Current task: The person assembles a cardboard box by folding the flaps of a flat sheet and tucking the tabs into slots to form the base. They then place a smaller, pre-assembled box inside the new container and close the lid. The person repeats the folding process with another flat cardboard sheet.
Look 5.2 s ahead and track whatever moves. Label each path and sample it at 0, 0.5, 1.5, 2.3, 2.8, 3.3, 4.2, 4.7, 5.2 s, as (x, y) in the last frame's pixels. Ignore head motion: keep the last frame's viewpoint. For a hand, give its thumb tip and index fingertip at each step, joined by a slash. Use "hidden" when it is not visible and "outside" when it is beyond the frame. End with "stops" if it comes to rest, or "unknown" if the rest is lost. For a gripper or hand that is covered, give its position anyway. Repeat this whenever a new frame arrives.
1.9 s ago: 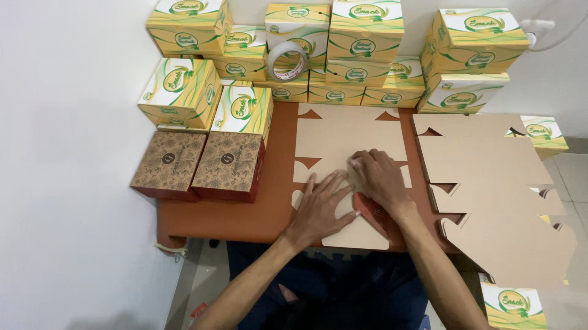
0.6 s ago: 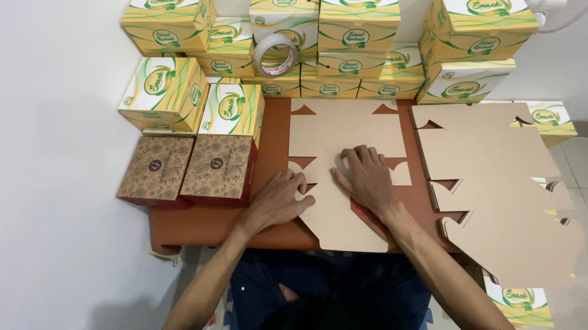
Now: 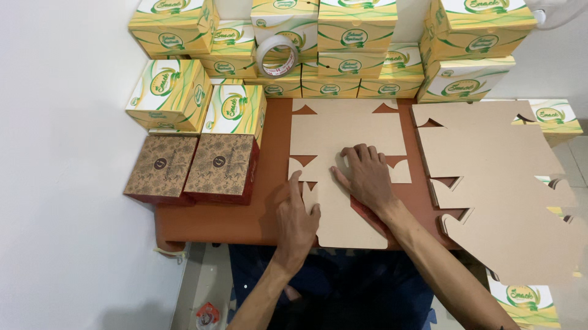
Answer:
left hand: (315, 207)/(297, 171) (320, 228)/(327, 194) (327, 223)/(335, 199) (318, 223)/(318, 185) (327, 250)/(326, 214) (334, 241)/(328, 215) (332, 248)/(334, 246) stops
right hand: (334, 167)/(343, 155) (333, 167)/(345, 155) (323, 187)/(342, 157) (348, 187)/(353, 158) (364, 240)/(376, 202) (360, 242)/(360, 218) (363, 253)/(355, 242) (364, 255)/(360, 240) (372, 256)/(360, 243)

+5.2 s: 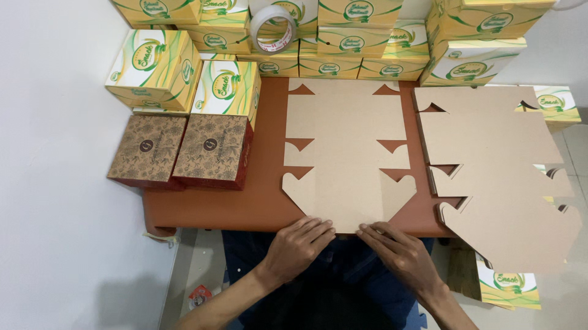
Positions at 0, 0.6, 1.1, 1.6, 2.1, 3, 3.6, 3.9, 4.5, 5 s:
left hand: (329, 237)/(334, 231) (331, 216)/(331, 213) (334, 218)/(334, 218) (322, 236)/(333, 230) (327, 237)/(329, 238) (331, 225)/(331, 222) (337, 213)/(340, 219) (333, 233)/(343, 220) (331, 242)/(342, 219) (339, 219)/(344, 204)
right hand: (370, 243)/(358, 230) (366, 219)/(365, 216) (373, 213)/(367, 213) (386, 243)/(402, 225) (373, 238)/(377, 230) (370, 237)/(363, 225) (371, 217)/(357, 221) (371, 233)/(356, 217) (378, 249)/(357, 222) (388, 202)/(375, 189)

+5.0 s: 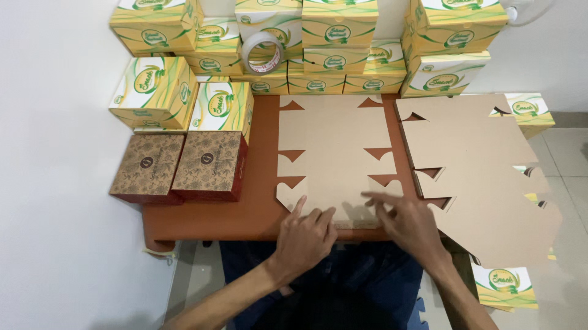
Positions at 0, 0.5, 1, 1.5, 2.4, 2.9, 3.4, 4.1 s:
left hand: (331, 223)/(334, 209) (358, 182)/(351, 155) (358, 183)/(351, 155) (338, 193)/(329, 145) (297, 143)/(293, 154) (313, 134)/(305, 143) (326, 177)/(319, 161) (315, 176)/(319, 131)
right hand: (376, 206)/(364, 194) (377, 156)/(390, 141) (371, 167)/(382, 127) (327, 169)/(342, 151) (328, 172)/(328, 153) (329, 172)/(329, 154) (335, 173)/(338, 151) (337, 173)/(351, 140)

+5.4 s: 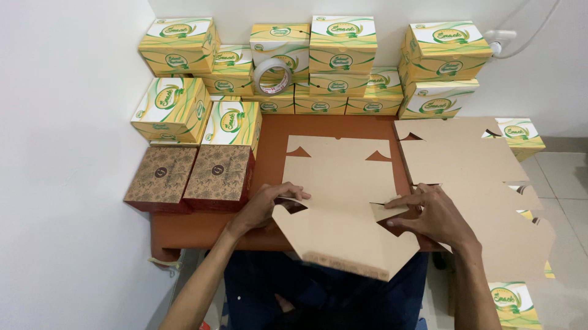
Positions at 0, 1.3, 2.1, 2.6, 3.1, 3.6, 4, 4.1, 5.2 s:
die-cut cardboard box blank with red and floral print: (340, 202) (338, 174) (338, 173) (337, 173) (337, 173) (337, 173) (336, 173) (337, 172) (343, 171)
left hand: (302, 210)/(301, 203) (314, 182)/(315, 168) (332, 194)/(333, 173) (335, 192)/(333, 173) (342, 201)/(332, 173) (334, 195)/(333, 173) (334, 197)/(335, 175) (334, 197)/(335, 174) (309, 145)/(309, 132)
right hand: (387, 226)/(387, 206) (335, 181)/(341, 162) (337, 185)/(341, 166) (336, 179)/(340, 162) (346, 204)/(347, 177) (353, 200)/(347, 179) (344, 185)/(346, 172) (339, 183)/(343, 166) (394, 129)/(395, 115)

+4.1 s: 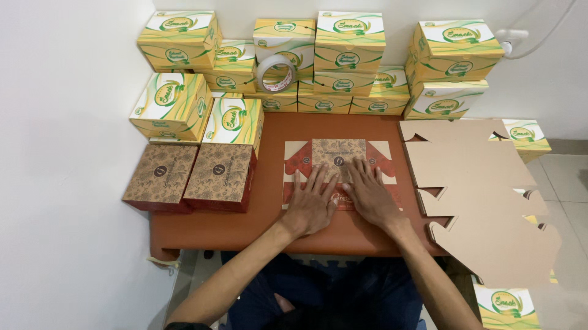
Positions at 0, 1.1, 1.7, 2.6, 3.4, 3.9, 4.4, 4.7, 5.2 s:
die-cut cardboard box blank with red and floral print: (339, 174) (346, 174) (337, 225) (339, 218) (336, 221) (345, 172) (343, 156) (342, 160) (341, 165)
left hand: (336, 200)/(337, 176) (312, 146)/(312, 133) (292, 288)/(317, 252) (340, 207)/(338, 179) (253, 261)/(306, 235) (310, 173)/(306, 186) (318, 165)/(301, 134) (315, 170)/(302, 135) (309, 168)/(306, 159)
right hand: (340, 185)/(345, 167) (400, 133)/(401, 118) (387, 216)/(378, 217) (382, 183)/(392, 159) (404, 270)/(359, 243) (381, 184)/(394, 173) (360, 166)/(395, 130) (360, 172)/(391, 142) (368, 171)/(370, 161)

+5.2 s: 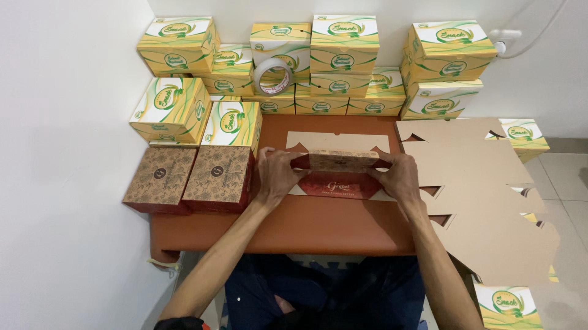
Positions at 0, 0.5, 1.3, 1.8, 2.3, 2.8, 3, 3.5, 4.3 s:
die-cut cardboard box blank with red and floral print: (339, 165) (340, 175) (337, 173) (339, 178) stops
left hand: (307, 169)/(304, 159) (306, 175)/(305, 167) (308, 180)/(313, 166) (297, 188)/(315, 184) (297, 191)/(306, 193) (329, 202)/(335, 182) (327, 203)/(331, 182) (332, 206)/(332, 181) (337, 202)/(330, 179)
right hand: (366, 171)/(368, 161) (369, 187)/(373, 180) (372, 181)/(369, 176) (389, 201)/(366, 185) (362, 181)/(353, 172) (339, 199)/(339, 184) stops

